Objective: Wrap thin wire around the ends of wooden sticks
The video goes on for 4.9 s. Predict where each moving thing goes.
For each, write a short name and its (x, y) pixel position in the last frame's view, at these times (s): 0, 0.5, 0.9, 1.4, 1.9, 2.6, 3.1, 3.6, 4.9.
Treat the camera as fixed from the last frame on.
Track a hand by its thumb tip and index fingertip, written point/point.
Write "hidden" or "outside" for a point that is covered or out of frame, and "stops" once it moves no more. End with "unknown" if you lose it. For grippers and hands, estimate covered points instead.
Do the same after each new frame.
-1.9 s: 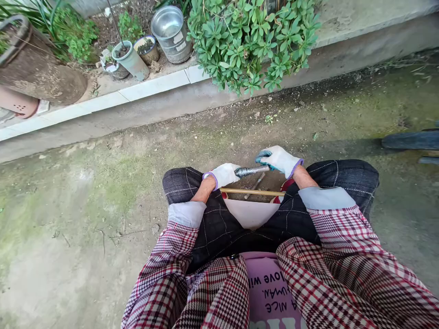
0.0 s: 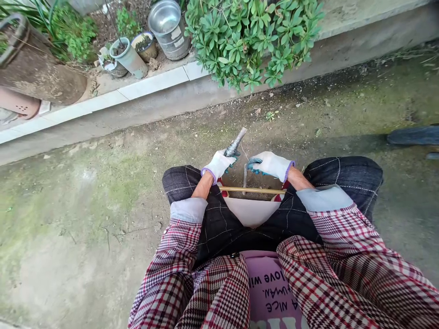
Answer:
wooden stick with thick wire coil: (230, 151) (240, 174) (241, 165) (227, 150) (239, 172) (225, 148) (229, 160) (243, 162) (242, 161)
slim wooden stick with a little wire: (245, 179) (255, 186) (252, 178) (251, 181) (251, 181) (252, 183) (252, 185) hidden (250, 178)
thin metal wire: (244, 153) (256, 166) (256, 162) (243, 155) (255, 165) (242, 152) (247, 158) (259, 157) (257, 158)
left hand: (235, 159)/(238, 154) (236, 178)/(238, 177) (242, 173)/(244, 171) (231, 157)/(233, 154) (235, 174)/(237, 173) (233, 155)/(236, 150) (228, 164)/(229, 162) (243, 169)/(246, 166) (241, 169)/(244, 165)
right hand: (250, 167)/(250, 172) (258, 159)/(260, 163) (256, 163)/(254, 164) (250, 170)/(249, 174) (258, 158)/(257, 162) (252, 163)/(251, 168) (253, 159)/(251, 164) unknown

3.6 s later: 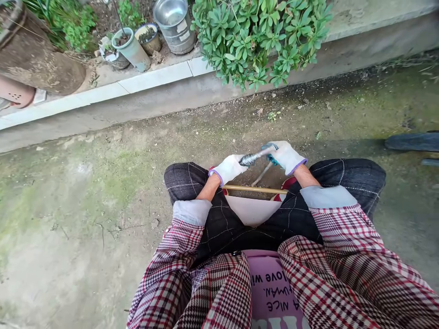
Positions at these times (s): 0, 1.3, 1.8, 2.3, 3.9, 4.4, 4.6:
wooden stick with thick wire coil: (246, 161) (244, 159) (232, 153) (245, 171) hidden (237, 164) (241, 169)
thin metal wire: (262, 156) (260, 157) (247, 154) (260, 161) (256, 152) (254, 160) (258, 162)
left hand: (246, 168)/(248, 164) (244, 167)/(246, 164) (232, 160)/(234, 157) (243, 175)/(245, 173) unknown

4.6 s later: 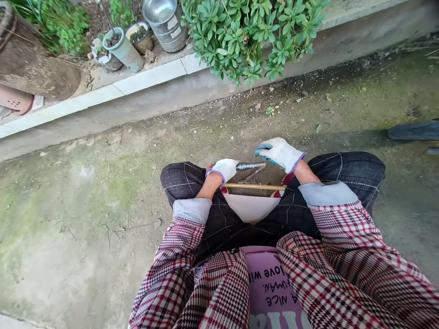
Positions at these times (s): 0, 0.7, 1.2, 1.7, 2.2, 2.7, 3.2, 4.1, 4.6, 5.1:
wooden stick with thick wire coil: (238, 167) (234, 153) (237, 165) (229, 148) (215, 162) (214, 167) (221, 173) (221, 172) (225, 177) (229, 179)
slim wooden stick with a little wire: (252, 175) (249, 174) (248, 174) (248, 173) (251, 181) (253, 180) (255, 179) (238, 178) (251, 180) (247, 179)
thin metal wire: (254, 159) (246, 153) (252, 159) (246, 148) (240, 157) (235, 161) (244, 166) (238, 167) (243, 168) (243, 169)
left hand: (235, 170)/(237, 170) (235, 160)/(236, 158) (233, 163)/(235, 165) (231, 153)/(231, 147) (208, 162)/(210, 161) (218, 171)/(218, 165) (214, 175)/(220, 168) (212, 173)/(218, 168) (226, 182)/(227, 180) (236, 184)/(236, 178)
right hand: (256, 153)/(258, 157) (248, 159)/(248, 162) (255, 154)/(258, 158) (250, 153)/(251, 155) (248, 161)/(245, 164) (241, 167)/(238, 169) (248, 165)/(244, 166) (242, 172)/(242, 174) (245, 165)/(245, 168) (244, 166)/(247, 170)

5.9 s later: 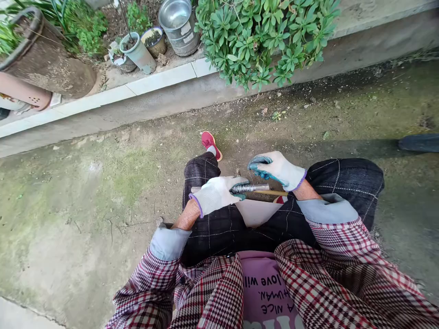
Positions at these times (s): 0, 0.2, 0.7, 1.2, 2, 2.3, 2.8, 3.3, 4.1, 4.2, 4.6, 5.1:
wooden stick with thick wire coil: (233, 189) (228, 177) (213, 172) (225, 174) (231, 188) (221, 170) (214, 177) (226, 174) (230, 184) (232, 184) (221, 170) (226, 180)
slim wooden stick with a little wire: (247, 181) (246, 181) (250, 181) (255, 182) (253, 190) (252, 193) (244, 184) (248, 183) (244, 183) (243, 183) stops
thin metal wire: (249, 176) (246, 169) (234, 173) (247, 168) (250, 178) (241, 167) (239, 174) (244, 170) (248, 173) (248, 173) (240, 168) (245, 173)
left hand: (240, 195)/(246, 184) (236, 185)/(240, 170) (224, 175)/(226, 162) (234, 180)/(234, 164) (238, 195)/(244, 187) (234, 177)/(232, 162) (224, 180)/(226, 168) (236, 181)/(236, 164) (238, 188)/(242, 179) (239, 189)/(244, 178) (232, 176)/(230, 161) (232, 185)/(235, 176)
right hand: (252, 167)/(250, 169) (247, 170)/(248, 173) (246, 184)/(242, 185) (250, 166)/(250, 171) (253, 170)/(252, 173) (248, 170)/(248, 175) (249, 179)/(244, 181) (249, 171)/(247, 174) (251, 169)/(250, 173) (251, 168)/(251, 172) (246, 173)/(244, 176) (251, 173)/(249, 176)

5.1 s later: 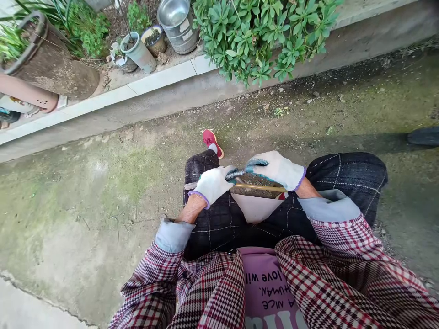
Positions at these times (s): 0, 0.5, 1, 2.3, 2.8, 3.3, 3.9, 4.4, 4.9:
wooden stick with thick wire coil: (226, 177) (225, 171) (224, 177) (228, 182) (215, 163) (228, 182) (218, 165) (229, 183) (221, 170)
thin metal wire: (245, 169) (244, 167) (242, 172) (246, 174) (235, 163) (248, 174) (236, 163) (247, 174) (240, 166)
left hand: (232, 182)/(235, 172) (236, 177)/(237, 161) (231, 181)/(232, 171) (233, 185)/(236, 180) (228, 168)/(226, 153) (235, 186)/(239, 180) (229, 169)/(226, 154) (228, 173)/(228, 166) (231, 175)/(231, 160)

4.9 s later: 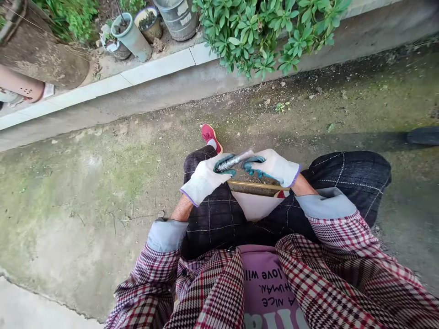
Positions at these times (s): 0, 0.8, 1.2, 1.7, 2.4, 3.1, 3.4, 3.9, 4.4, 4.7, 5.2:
wooden stick with thick wire coil: (222, 167) (229, 175) (220, 162) (228, 181) (195, 149) (187, 148) (192, 148) (211, 155) (220, 161) (217, 159) (209, 157)
slim wooden stick with a little wire: hidden hidden hidden hidden (241, 181) (244, 180) (246, 179) (250, 176) (250, 176) (250, 176) hidden
thin metal wire: (241, 164) (247, 166) (237, 161) (249, 175) (224, 161) (210, 145) (222, 149) (228, 139) (235, 154) (229, 155) (226, 162)
left hand: (232, 173)/(233, 158) (237, 184)/(243, 172) (232, 168)/(229, 151) (236, 187)/(241, 181) (207, 151)/(206, 130) (201, 155)/(199, 131) (206, 149)/(202, 137) (226, 163)/(222, 146) (232, 170)/(232, 154) (228, 165)/(226, 156) (221, 163)/(218, 147)
right hand: (246, 167)/(244, 170) (251, 164)/(250, 167) (247, 169)/(243, 171) (252, 171)/(252, 174) (255, 181)/(249, 181) (227, 170)/(214, 152) (236, 165)/(226, 161) (235, 154)/(227, 131) (239, 155)/(235, 158) (238, 162)/(228, 162) (238, 172)/(231, 171)

